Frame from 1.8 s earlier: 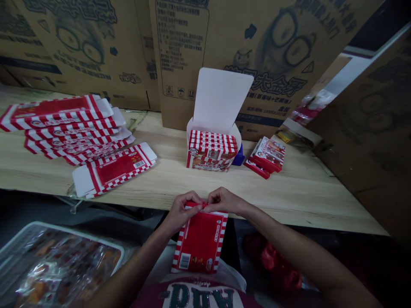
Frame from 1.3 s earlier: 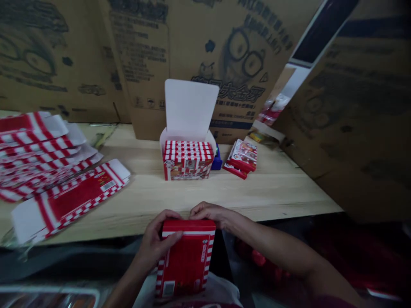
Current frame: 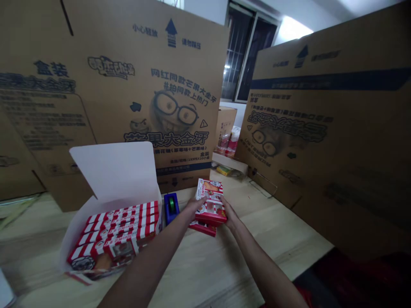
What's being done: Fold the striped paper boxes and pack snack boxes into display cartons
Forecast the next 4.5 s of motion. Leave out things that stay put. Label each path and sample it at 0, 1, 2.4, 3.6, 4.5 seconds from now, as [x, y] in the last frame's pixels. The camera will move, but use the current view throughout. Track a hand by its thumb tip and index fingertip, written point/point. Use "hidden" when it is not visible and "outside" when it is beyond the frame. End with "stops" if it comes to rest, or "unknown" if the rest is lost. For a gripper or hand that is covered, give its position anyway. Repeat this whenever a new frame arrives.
red striped snack box: [211, 199] outside hidden hidden hidden
stack of red striped snack boxes: [207, 216] outside outside outside outside
right hand: [217, 194]/[213, 197] outside/[222, 259] [152, 279]/[151, 259] outside/[145, 277] outside

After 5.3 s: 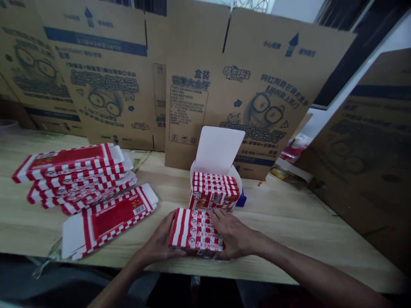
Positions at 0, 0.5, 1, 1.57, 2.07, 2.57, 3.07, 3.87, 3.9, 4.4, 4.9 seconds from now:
stack of red striped snack boxes: [198, 232] [202, 239] [277, 167] [227, 163] [222, 169] [223, 169] [222, 169] [222, 170] [222, 170] [218, 173] [216, 178]
left hand: [183, 255]/[179, 210] [176, 255]/[171, 211] [226, 185]/[223, 177] [235, 221]/[228, 181] [236, 218]/[224, 186] [234, 216]/[225, 192] stops
right hand: [217, 257]/[205, 213] [223, 257]/[210, 215] [290, 179]/[291, 148] [239, 163]/[225, 150] [230, 165]/[219, 152] [231, 164]/[217, 154] [229, 165]/[216, 153] [230, 167]/[218, 153] [230, 167]/[218, 153] [228, 173]/[216, 158] [224, 186]/[213, 169]

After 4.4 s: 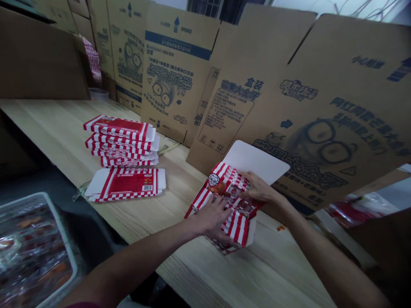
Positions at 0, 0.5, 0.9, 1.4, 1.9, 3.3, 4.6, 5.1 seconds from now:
stack of red striped snack boxes: [231, 190] [227, 195] [232, 196] [230, 197] [228, 199] [225, 196] hidden hidden
left hand: [234, 245]/[231, 212] [231, 245]/[231, 212] [228, 243]/[229, 215] [225, 232]/[227, 216] [216, 184]/[217, 178] unknown
right hand: [241, 195]/[235, 174] [232, 207]/[228, 185] [231, 185]/[228, 181] [218, 192]/[221, 182] [214, 194]/[218, 182] [244, 206]/[256, 194] [221, 236]/[227, 215] [234, 227]/[234, 214]

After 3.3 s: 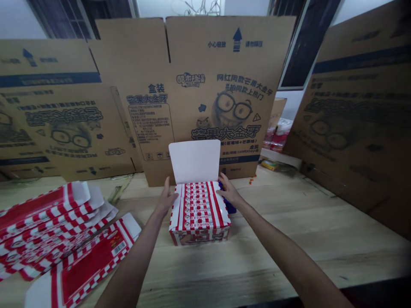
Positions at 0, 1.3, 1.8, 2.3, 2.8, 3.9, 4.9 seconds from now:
right hand: [215, 190]/[218, 173] [212, 230]/[205, 209] [215, 215]/[210, 204] [220, 220]/[210, 213] [222, 230]/[220, 211] [224, 231]/[228, 211] [221, 230]/[216, 221]

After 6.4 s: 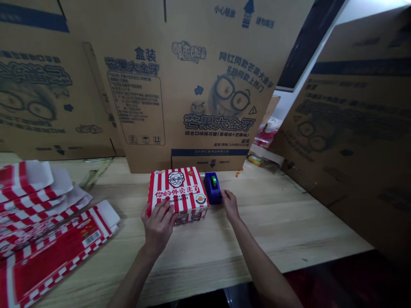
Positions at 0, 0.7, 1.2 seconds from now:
right hand: [222, 189]/[220, 193] [220, 196]/[219, 199] [226, 200]/[225, 203]

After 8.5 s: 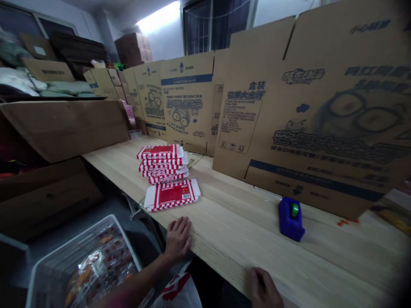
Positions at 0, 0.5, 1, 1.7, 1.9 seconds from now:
flat red striped box blanks: [172, 194] [172, 194] [174, 192] [191, 207] [196, 210]
left hand: [189, 236]/[192, 222] [185, 227]/[185, 205] [174, 207]/[179, 182] [193, 223]/[196, 195] [199, 227]/[204, 198]

